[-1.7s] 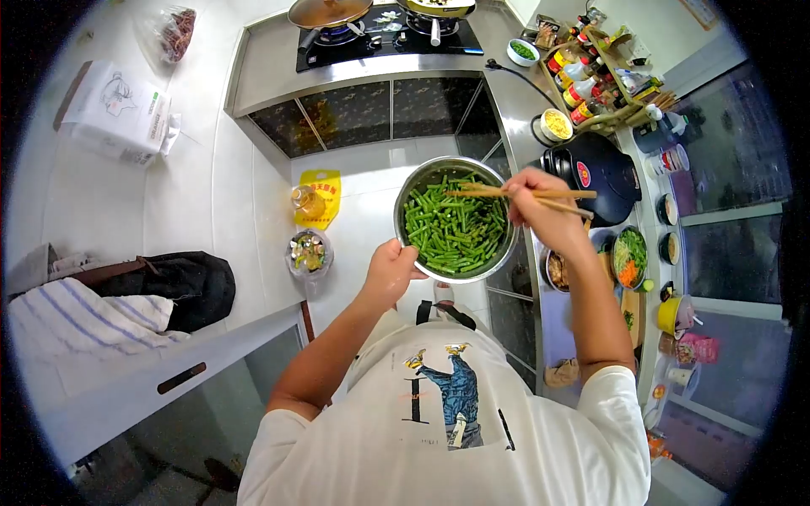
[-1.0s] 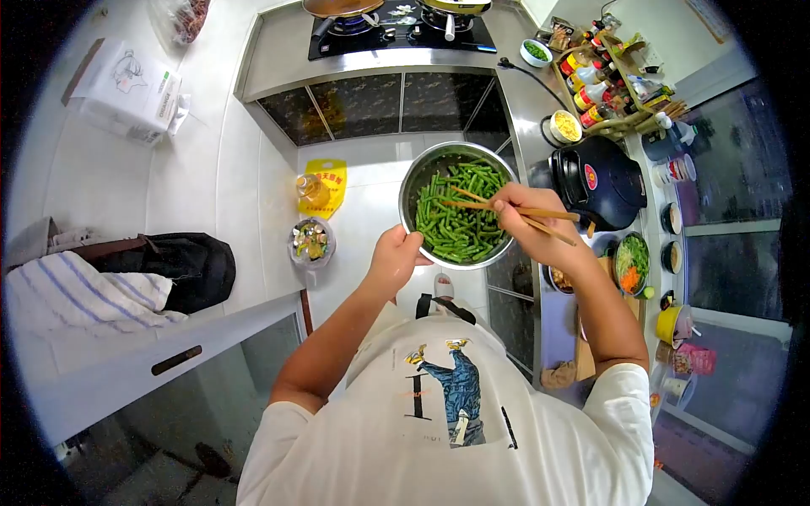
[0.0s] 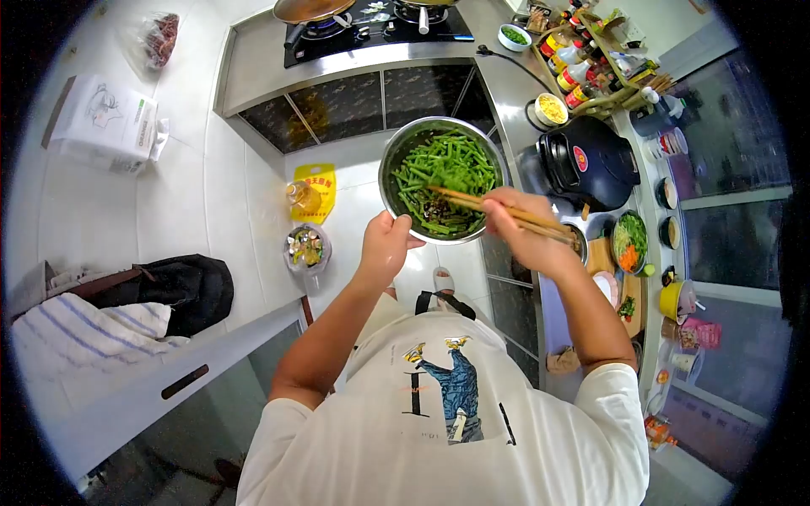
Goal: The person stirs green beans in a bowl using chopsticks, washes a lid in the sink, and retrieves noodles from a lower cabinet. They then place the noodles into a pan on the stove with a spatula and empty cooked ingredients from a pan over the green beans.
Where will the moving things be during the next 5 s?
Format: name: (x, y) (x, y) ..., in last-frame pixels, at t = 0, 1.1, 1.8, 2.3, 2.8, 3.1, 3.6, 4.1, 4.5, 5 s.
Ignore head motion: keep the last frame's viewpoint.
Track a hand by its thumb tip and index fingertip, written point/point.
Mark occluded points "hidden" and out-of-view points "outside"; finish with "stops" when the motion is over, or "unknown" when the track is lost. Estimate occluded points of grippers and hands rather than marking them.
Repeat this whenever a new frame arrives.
steel bowl of green beans: (443, 180) (437, 182) (436, 185) (512, 260) (570, 392) (570, 403) (580, 404) stops
pair of wooden chopsticks: (500, 211) (482, 209) (489, 235) (546, 323) (579, 431) (583, 442) (577, 426) stops
left hand: (406, 216)/(418, 211) (403, 220)/(414, 213) (400, 222)/(410, 217) (464, 269)/(470, 269) (549, 384)/(550, 383) (554, 394)/(552, 395) (570, 395)/(562, 397) (673, 457)/(667, 456) (612, 317)/(605, 318) (411, 165)/(417, 167)
right hand: (489, 204)/(486, 209) (470, 202)/(471, 204) (485, 231)/(481, 235) (532, 313)/(527, 314) (577, 428)/(571, 421) (581, 446)/(576, 439) (571, 427)/(563, 429) (538, 380)/(534, 381) (498, 274)/(496, 275) (466, 137)/(464, 138)

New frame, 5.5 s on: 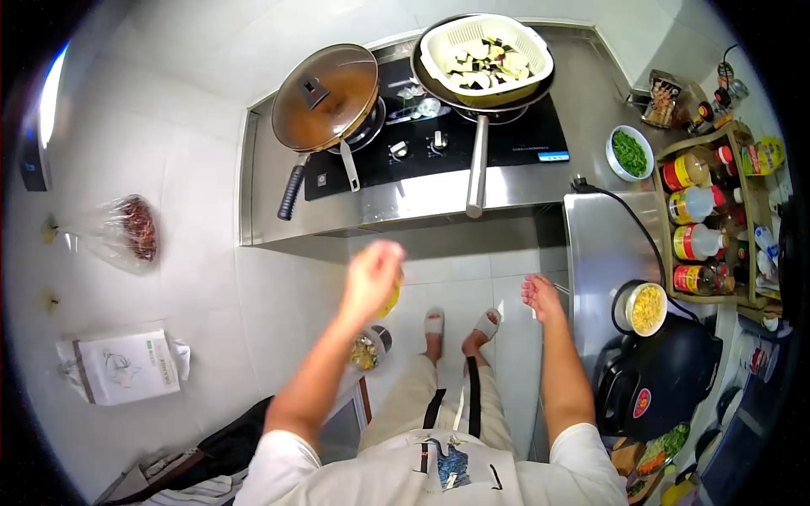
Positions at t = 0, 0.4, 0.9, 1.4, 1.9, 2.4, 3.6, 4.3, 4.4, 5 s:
glass pan lid with black handle: (324, 97) (325, 95) (326, 63) (596, 100) (681, 387) outside outside outside outside hidden
left hand: (397, 249)/(400, 260) (321, 76)/(298, 94) (322, 51)/(311, 58) (590, 97)/(579, 68) (674, 419)/(699, 394) outside outside outside outside (422, 429)/(427, 427)
right hand: (532, 275)/(527, 277) (526, 326)/(525, 328) (494, 343)/(492, 347) (493, 353)/(490, 355) (489, 394)/(483, 392) outside outside outside outside (478, 459)/(481, 461)

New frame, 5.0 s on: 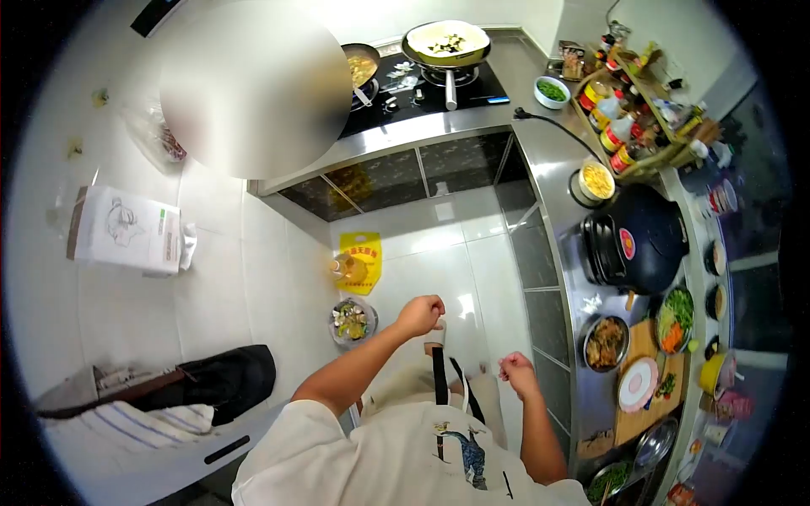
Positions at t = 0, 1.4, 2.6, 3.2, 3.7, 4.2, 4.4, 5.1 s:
metal-framed cabinet door: (515, 183) (500, 191) (503, 211) (501, 204) stops
clear plastic bag of noodles: hidden hidden hidden hidden (514, 154) (496, 159) (478, 160) (425, 212)
left hand: (437, 312)/(441, 313) (424, 197)/(424, 203) (531, 167)/(530, 162) (535, 165)/(534, 159) (518, 158)/(518, 155) (474, 173)/(478, 169) (452, 184)/(456, 177) (441, 222)/(438, 220)
right hand: (499, 361)/(503, 364) (508, 184)/(504, 179) (507, 209)/(510, 219) (506, 207)/(509, 215) (506, 210)/(508, 217) (504, 212)/(502, 218) (493, 219)/(493, 228) (443, 239)/(438, 238)

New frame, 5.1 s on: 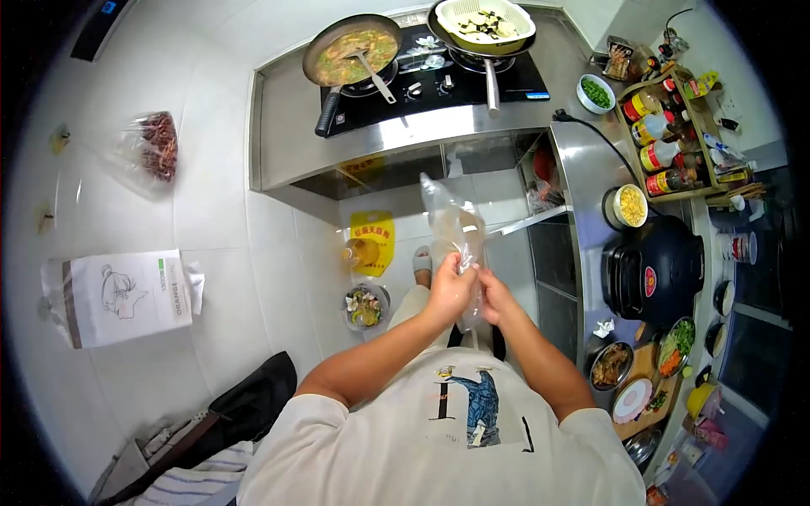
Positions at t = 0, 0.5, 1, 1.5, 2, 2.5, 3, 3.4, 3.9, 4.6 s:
clear plastic bag of noodles: (457, 240) (486, 252) (504, 274) (528, 232) (559, 230) (557, 235) (557, 255) (556, 250) (576, 249) (606, 255)
left hand: (477, 264)/(472, 256) (438, 246)/(456, 205) (465, 249)/(499, 209) (498, 233)/(508, 218) (516, 229)/(530, 202) (524, 240)/(540, 223) (530, 254)/(547, 237) (522, 247)/(537, 235) (550, 258)/(561, 236) (584, 215)/(596, 229)
right hand: (473, 269)/(467, 261) (519, 249)/(505, 250) (535, 257)/(523, 262) (668, 219)/(661, 218) (607, 260)/(612, 228) (573, 239)/(573, 207) (567, 258)/(571, 229) (580, 254)/(585, 237) (624, 229)/(632, 212) (637, 222)/(650, 194)

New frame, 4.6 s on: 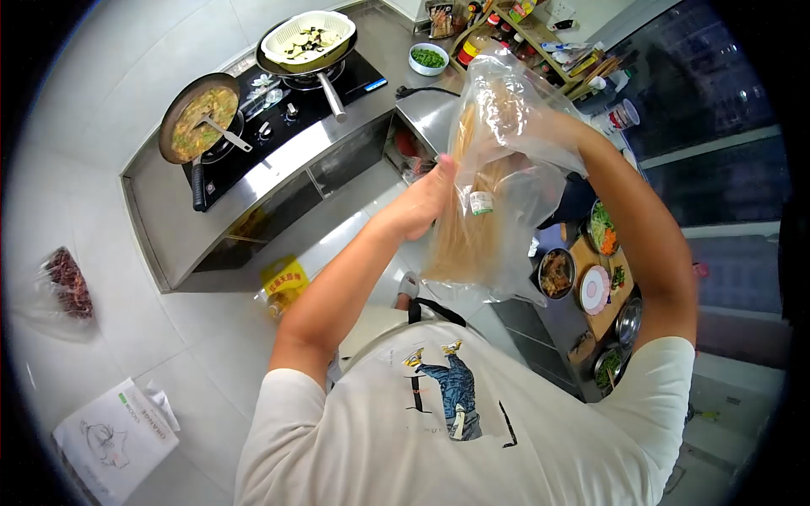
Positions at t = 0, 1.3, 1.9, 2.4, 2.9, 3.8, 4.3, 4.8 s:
clear plastic bag of noodles: (491, 183) (506, 147) (490, 155) (496, 138) (476, 143) (445, 139) (428, 143) (451, 127)
left hand: (452, 160)/(471, 167) (483, 154)/(466, 135) (466, 155)/(456, 141) (456, 145)/(441, 124) (466, 160)/(441, 128) (415, 133)/(407, 118) (414, 149)/(403, 114) (423, 139)/(410, 102)
right hand: (505, 143)/(507, 115) (516, 100)/(497, 93) (488, 170)/(478, 130) (505, 140)/(509, 127) (468, 147)/(455, 135) (461, 174)/(436, 143) (425, 175)/(425, 168) (463, 149)/(463, 142)

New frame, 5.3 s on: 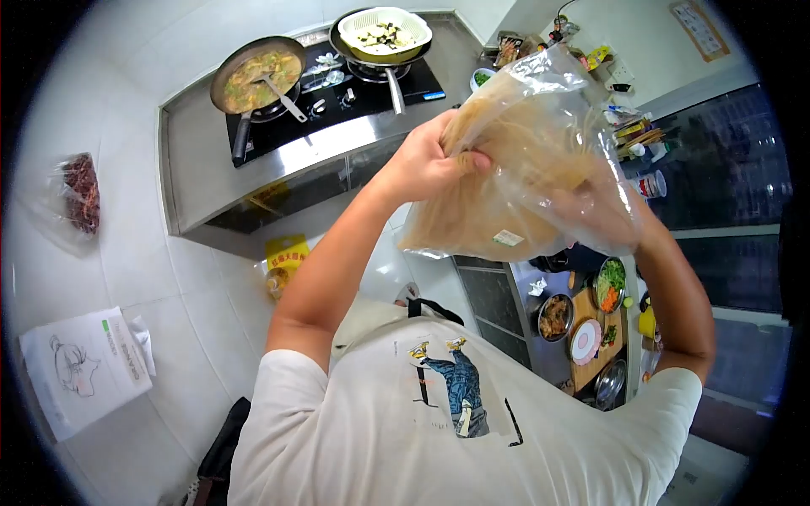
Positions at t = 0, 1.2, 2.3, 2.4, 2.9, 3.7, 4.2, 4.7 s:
clear plastic bag of noodles: (516, 164) (466, 174) (449, 188) (446, 191) (434, 203) (364, 226) (415, 182) (439, 172)
bundle of dried noodles: (551, 177) (537, 165) (561, 160) (565, 161) (554, 177) (542, 238) (515, 299) (521, 311)
left hand: (493, 173)/(487, 132) (448, 173)/(444, 147) (413, 211)/(411, 187) (408, 217)/(407, 193) (397, 231)/(400, 204) (339, 245)/(334, 230) (393, 189)/(383, 185) (449, 149)/(443, 145)
right hand: (545, 193)/(535, 171) (533, 160)/(526, 143) (606, 114)/(592, 112) (604, 119)/(590, 114) (614, 136)/(600, 129) (611, 215)/(604, 209) (577, 277)/(571, 272) (578, 297)/(574, 290)

